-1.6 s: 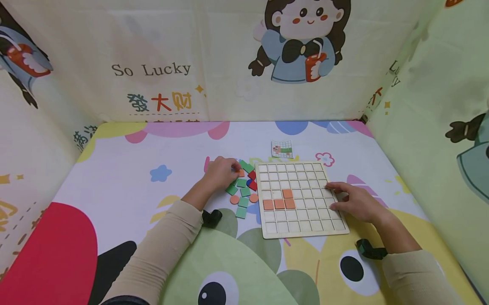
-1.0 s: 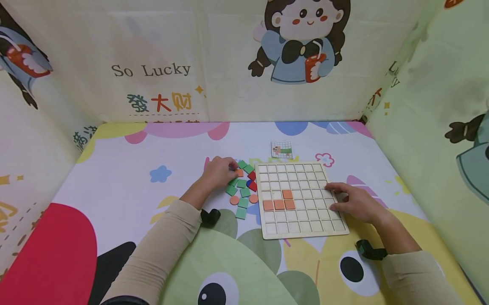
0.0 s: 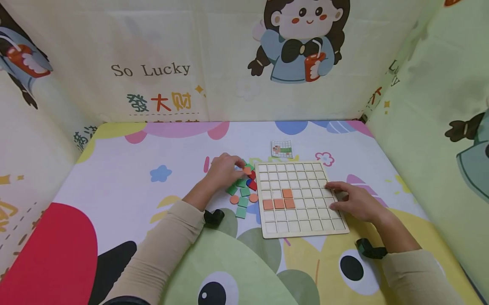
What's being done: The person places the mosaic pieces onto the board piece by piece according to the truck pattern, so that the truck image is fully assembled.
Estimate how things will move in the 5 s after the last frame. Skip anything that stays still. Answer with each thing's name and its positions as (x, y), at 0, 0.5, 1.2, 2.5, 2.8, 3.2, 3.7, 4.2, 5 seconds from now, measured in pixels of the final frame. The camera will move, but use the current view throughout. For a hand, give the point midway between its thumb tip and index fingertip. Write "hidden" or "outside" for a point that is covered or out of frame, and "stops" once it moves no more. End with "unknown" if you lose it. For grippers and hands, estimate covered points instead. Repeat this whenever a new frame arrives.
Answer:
orange square tile: (247, 171) (261, 175) (278, 180) (286, 184) stops
left hand: (246, 171) (261, 175) (278, 180) (286, 183) (286, 182) (278, 179) (259, 176) (254, 177) (248, 174)

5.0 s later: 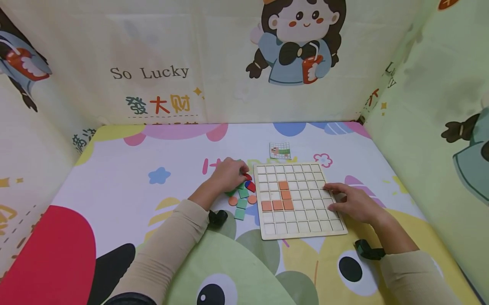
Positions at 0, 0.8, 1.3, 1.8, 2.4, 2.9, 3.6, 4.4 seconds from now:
red quarter-circle tile: (248, 176) (248, 176) (248, 175) (247, 175) (250, 174) (261, 179) (272, 183) (274, 185)
left hand: (246, 176) (248, 176) (248, 176) (248, 176) (252, 175) (263, 180) (275, 184) (278, 185)

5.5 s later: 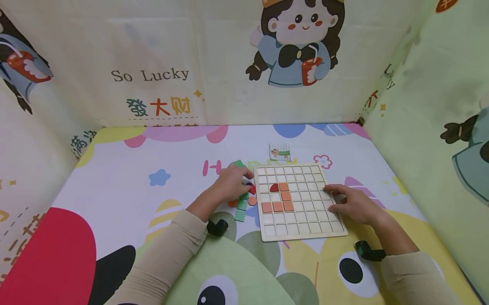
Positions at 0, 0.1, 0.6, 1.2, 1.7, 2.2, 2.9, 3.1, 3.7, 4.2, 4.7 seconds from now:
red quarter-circle tile: (252, 190) (252, 190) (253, 190) (251, 186) (250, 185) (250, 185) (249, 184) (250, 183) (254, 185) (260, 189) (264, 192)
left hand: (253, 184) (253, 185) (253, 188) (251, 187) (252, 187) (252, 187) (253, 186) (254, 185) (258, 186) (264, 190) (268, 193)

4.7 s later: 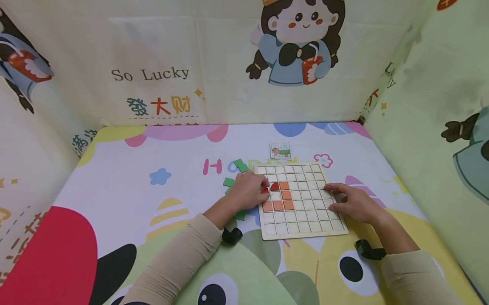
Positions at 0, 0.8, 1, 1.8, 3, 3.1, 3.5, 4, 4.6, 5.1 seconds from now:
left hand: (269, 192) (270, 194) (271, 195) (266, 195) (244, 186) stops

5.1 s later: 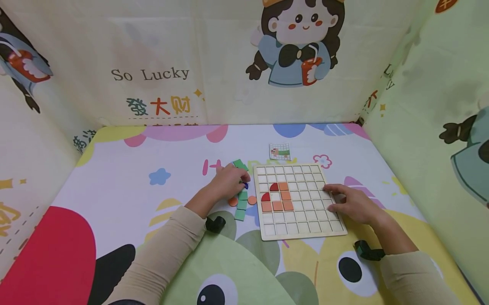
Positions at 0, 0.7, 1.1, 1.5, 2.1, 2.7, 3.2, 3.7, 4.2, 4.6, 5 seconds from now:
small blue semicircle tile: (246, 186) (247, 186) (248, 185) (260, 186) (272, 191) (275, 193) stops
left hand: (246, 184) (247, 185) (249, 185) (260, 187) (273, 193) (276, 196) (277, 195) (277, 196) (274, 193) (256, 184) (237, 183)

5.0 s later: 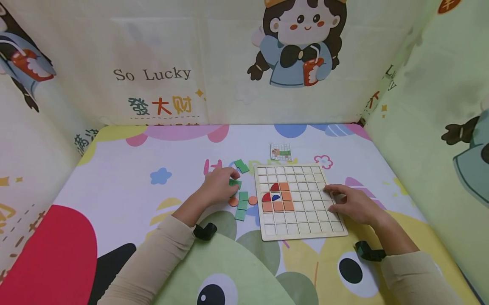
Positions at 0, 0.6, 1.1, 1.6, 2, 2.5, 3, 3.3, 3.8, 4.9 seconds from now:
green square tile: (244, 196) (244, 196) (243, 195) (243, 194) (243, 193) (248, 189) (270, 192) (282, 195) (294, 198) (297, 202)
left hand: (238, 183) (232, 183) (242, 192) (242, 194) (243, 195) (249, 191) (271, 193) (282, 195) (296, 199) (300, 203)

